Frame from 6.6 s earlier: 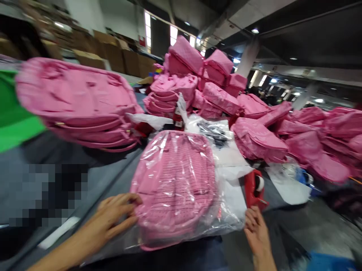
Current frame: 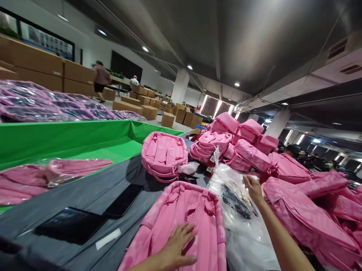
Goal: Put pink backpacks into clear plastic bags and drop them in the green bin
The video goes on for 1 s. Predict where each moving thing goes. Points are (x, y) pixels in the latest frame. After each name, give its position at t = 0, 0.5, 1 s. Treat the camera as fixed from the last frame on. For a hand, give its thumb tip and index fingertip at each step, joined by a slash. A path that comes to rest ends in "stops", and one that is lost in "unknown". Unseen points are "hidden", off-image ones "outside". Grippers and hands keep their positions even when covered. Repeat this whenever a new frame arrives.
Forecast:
clear plastic bag: (243, 211) (217, 227) (213, 234)
left hand: (198, 266)/(201, 235) (189, 226)/(183, 236) (176, 233)/(172, 240)
right hand: (243, 174)/(243, 183) (191, 248)/(197, 241) (188, 240)/(192, 243)

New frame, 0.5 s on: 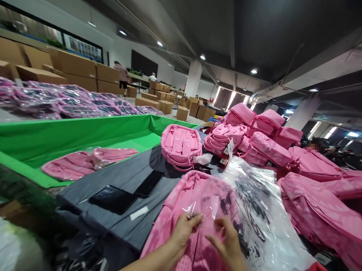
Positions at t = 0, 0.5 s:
left hand: (205, 210)/(200, 218) (194, 214)/(191, 220)
right hand: (208, 229)/(213, 224) (205, 222)/(209, 226)

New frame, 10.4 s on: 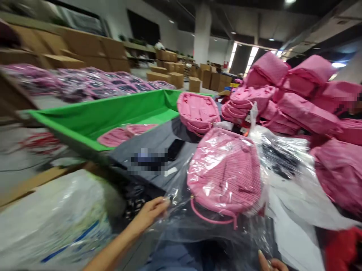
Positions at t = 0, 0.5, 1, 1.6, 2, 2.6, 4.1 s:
clear plastic bag: (221, 188) (220, 189) (223, 184) (221, 182) stops
left hand: (171, 201)/(166, 211) (164, 192)/(166, 188) (166, 188)/(163, 198) (217, 222)/(214, 198) (211, 209)/(204, 208) (213, 200)/(203, 200) (213, 200)/(206, 199)

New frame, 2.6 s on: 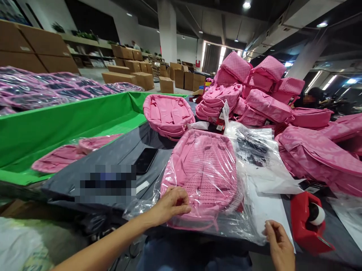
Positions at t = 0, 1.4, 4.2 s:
left hand: (192, 209)/(183, 212) (192, 209)/(186, 209) (164, 197)/(162, 197)
right hand: (270, 223)/(270, 226) (277, 228)/(281, 243) unknown

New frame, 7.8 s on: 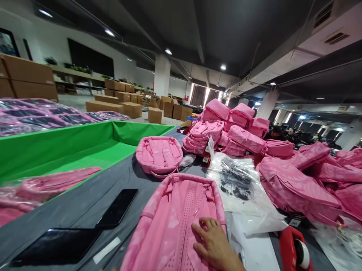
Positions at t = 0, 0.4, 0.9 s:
pink backpack: (178, 226) (185, 216) (185, 216)
clear plastic bag: (240, 186) (240, 186) (237, 179)
right hand: (194, 246)/(191, 228) (226, 198)/(226, 196) (240, 172)/(242, 180)

